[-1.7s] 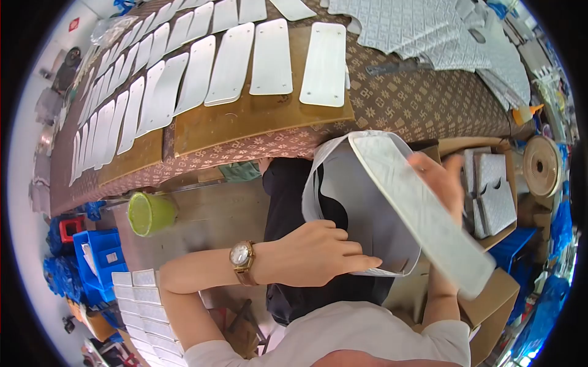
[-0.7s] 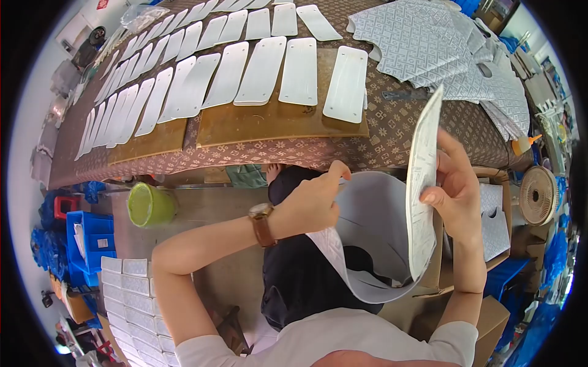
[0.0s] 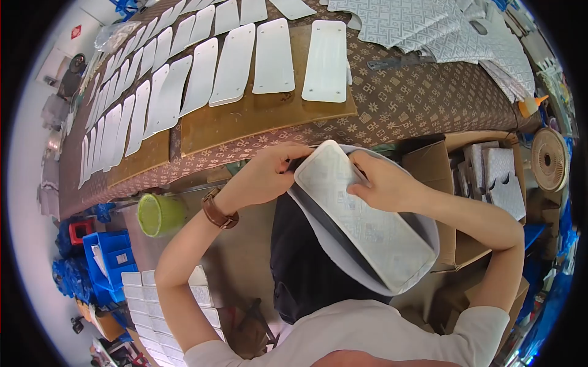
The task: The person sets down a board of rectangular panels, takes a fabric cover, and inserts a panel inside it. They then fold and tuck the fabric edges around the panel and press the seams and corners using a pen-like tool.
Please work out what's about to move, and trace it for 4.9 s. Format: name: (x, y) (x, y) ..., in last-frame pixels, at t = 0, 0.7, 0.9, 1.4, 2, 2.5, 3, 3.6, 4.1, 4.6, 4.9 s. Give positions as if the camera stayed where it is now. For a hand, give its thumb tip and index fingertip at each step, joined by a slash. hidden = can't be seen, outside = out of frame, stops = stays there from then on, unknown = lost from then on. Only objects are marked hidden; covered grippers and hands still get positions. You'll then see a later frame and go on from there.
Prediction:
silver-gray fabric cover: (362, 225) (363, 217) (362, 217) (361, 217) (360, 216) (359, 216) (357, 216) (354, 221) stops
left hand: (288, 174)/(315, 154) (304, 163)/(310, 135) (304, 170)/(309, 144) (304, 173)/(311, 147) (302, 174)/(310, 148) (301, 176)/(309, 148) (295, 181)/(302, 150) (294, 189)/(299, 150) (289, 191)/(295, 150) (287, 193)/(290, 150) (285, 167)/(288, 149)
right hand: (349, 185)/(347, 163) (329, 165)/(326, 165) (330, 164)/(328, 167) (326, 163)/(325, 165) (326, 161)/(324, 165) (323, 161)/(324, 165) (319, 160)/(319, 165) (312, 162)/(317, 167) (309, 162)/(315, 164) (304, 163)/(310, 166) (302, 162)/(306, 165)

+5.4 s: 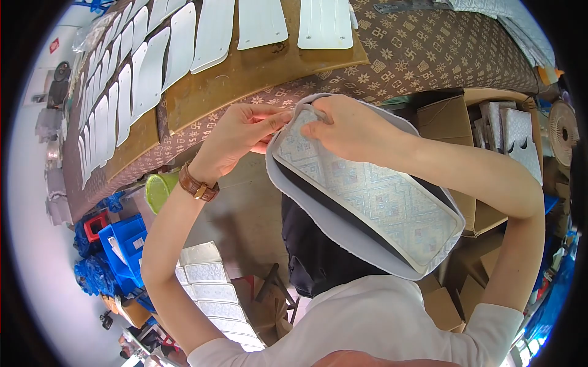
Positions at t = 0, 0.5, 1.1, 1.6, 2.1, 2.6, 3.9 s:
patterned rectangular panel: (371, 189) (374, 187) (377, 181) (376, 185) (374, 184) (377, 187) (313, 232)
silver-gray fabric cover: (366, 196) (368, 194) (371, 190) (369, 193) (369, 192) (370, 195) (314, 233)
left hand: (287, 114)/(295, 117) (281, 120)/(290, 122) (278, 156)/(290, 125) (274, 152)/(286, 130) (281, 134)/(290, 129) (296, 119)/(299, 117) (227, 227)/(241, 209)
right hand: (311, 131)/(315, 134) (309, 126)/(315, 131) (309, 125)/(314, 129) (307, 126)/(311, 131) (306, 129)/(311, 135) (312, 125)/(313, 129) (370, 197)/(374, 181)

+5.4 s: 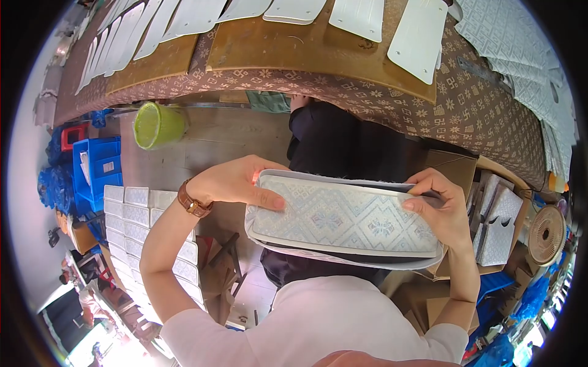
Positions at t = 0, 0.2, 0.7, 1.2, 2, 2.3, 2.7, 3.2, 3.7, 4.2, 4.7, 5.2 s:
patterned rectangular panel: (345, 218) (345, 217) (353, 223) (362, 243) (366, 252) (358, 246) (358, 242) (358, 255) (365, 263) (377, 286) (369, 290) (374, 289)
silver-gray fabric cover: (345, 223) (345, 223) (352, 229) (361, 247) (365, 257) (357, 251) (357, 247) (359, 259) (364, 266) (378, 288) stops
left hand: (286, 209)/(299, 186) (285, 211)/(298, 187) (284, 218)/(299, 189) (352, 262)/(375, 222) (323, 242)/(362, 202) (279, 248)/(337, 204) (274, 243)/(321, 205) (318, 264)/(350, 218) (375, 262)/(385, 233) (369, 278)/(397, 247) (364, 283)/(396, 251) (377, 287)/(411, 254)
right hand: (404, 206)/(411, 198) (404, 206)/(411, 198) (401, 210)/(410, 204) (406, 228)/(416, 221) (414, 243)/(424, 234) (411, 234)/(419, 226) (413, 225)/(420, 221) (407, 236)/(415, 231) (406, 244)/(415, 239) (428, 279)/(430, 251) (418, 287)/(418, 260) (419, 289)/(421, 264)

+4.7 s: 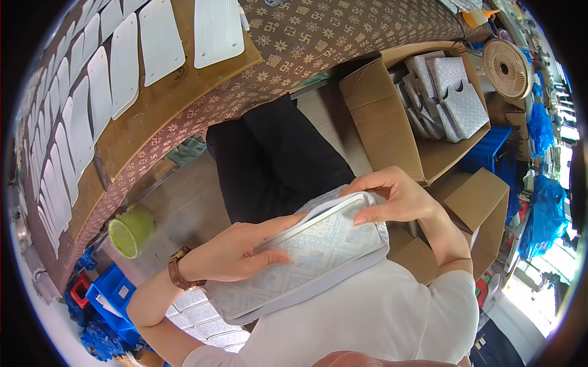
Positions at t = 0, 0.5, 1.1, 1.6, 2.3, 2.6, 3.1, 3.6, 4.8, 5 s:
patterned rectangular panel: (301, 261) (301, 259) (300, 258) (299, 261) (306, 259) (306, 260) (298, 259) (291, 264) (285, 276) (284, 278)
silver-gray fabric cover: (303, 259) (302, 257) (303, 257) (302, 257) (311, 254) (310, 254) (302, 254) (294, 257) (284, 268) (283, 269)
left hand: (287, 259)/(303, 212) (295, 257)/(316, 206) (301, 260)/(327, 207) (299, 255)/(328, 216) (342, 216)/(341, 214) (344, 228)/(345, 222) (316, 228)/(324, 229) (308, 232)/(317, 242) (272, 242)/(309, 245) (270, 244)/(308, 246)
right hand: (356, 227)/(342, 201) (360, 228)/(345, 203) (362, 229)/(344, 206) (371, 211)/(350, 206) (365, 207)/(362, 210) (366, 218)/(365, 215) (356, 219)/(360, 217) unknown

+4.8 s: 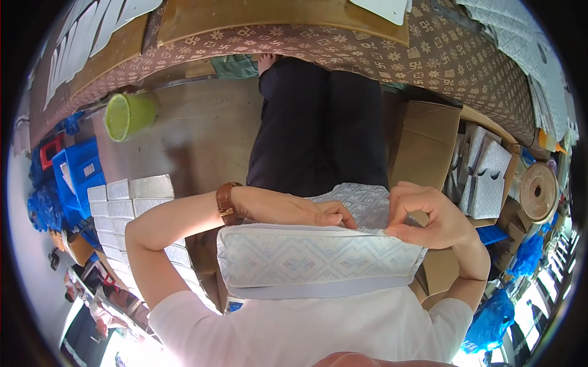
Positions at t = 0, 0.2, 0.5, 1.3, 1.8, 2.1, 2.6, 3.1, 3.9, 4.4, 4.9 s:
patterned rectangular panel: (320, 257) (317, 258) (318, 256) (334, 259) (327, 258) (316, 257) (305, 256) (292, 248) (289, 247) (296, 243) (295, 239)
silver-gray fabric cover: (323, 248) (320, 249) (319, 248) (339, 251) (331, 249) (318, 250) (306, 251) (292, 247) (289, 248) (296, 244) (295, 240)
left hand: (343, 219)/(353, 235) (339, 221)/(351, 236) (337, 221)/(349, 238) (345, 244)/(324, 255) (311, 237)/(300, 254) (299, 237)/(291, 253) (279, 242)/(281, 248) (248, 226)/(265, 235) (239, 246)/(263, 217) (240, 236)/(263, 210) (243, 227)/(247, 209)
right hand: (391, 239)/(400, 235) (390, 239)/(398, 235) (391, 238)/(397, 234) (381, 238)/(387, 235) (367, 237)/(381, 233) (348, 236)/(361, 231) (306, 235)/(320, 231) (290, 224)/(300, 218) (289, 219)/(303, 214) (281, 213)/(293, 209) (269, 207)/(293, 200)

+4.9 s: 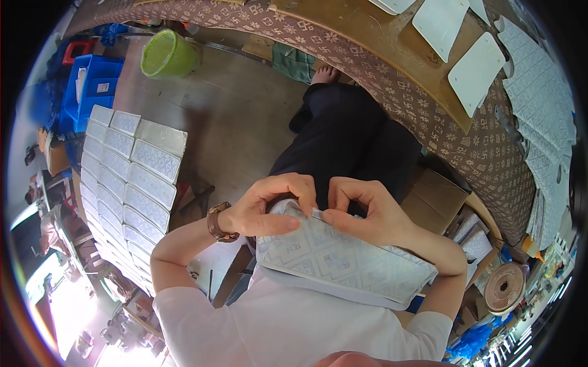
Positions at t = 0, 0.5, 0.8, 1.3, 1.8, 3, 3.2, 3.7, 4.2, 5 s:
patterned rectangular panel: (340, 258) (352, 252) (360, 253) (353, 255) (357, 255) (393, 253) (394, 259) (394, 275) (399, 277) (382, 262)
silver-gray fabric cover: (340, 259) (352, 254) (359, 255) (353, 256) (357, 255) (392, 256) (394, 261) (396, 275) (400, 277) (382, 265)
left hand: (292, 230)/(305, 215) (300, 218)/(305, 196) (308, 224)/(316, 201) (320, 220)/(330, 198) (317, 221)/(324, 208) (412, 243)/(424, 224) (428, 259)/(443, 243) (411, 270)/(428, 261) (409, 270)/(425, 261) (416, 246)/(435, 245)
right hand: (325, 221)/(348, 223) (339, 217)/(352, 222) (349, 217)/(351, 220) (347, 213)/(355, 219) (333, 211)/(357, 214) (453, 247)/(440, 244) (447, 251)/(439, 252) (430, 272)/(432, 265) (428, 274)/(429, 264) (432, 254)/(439, 246)

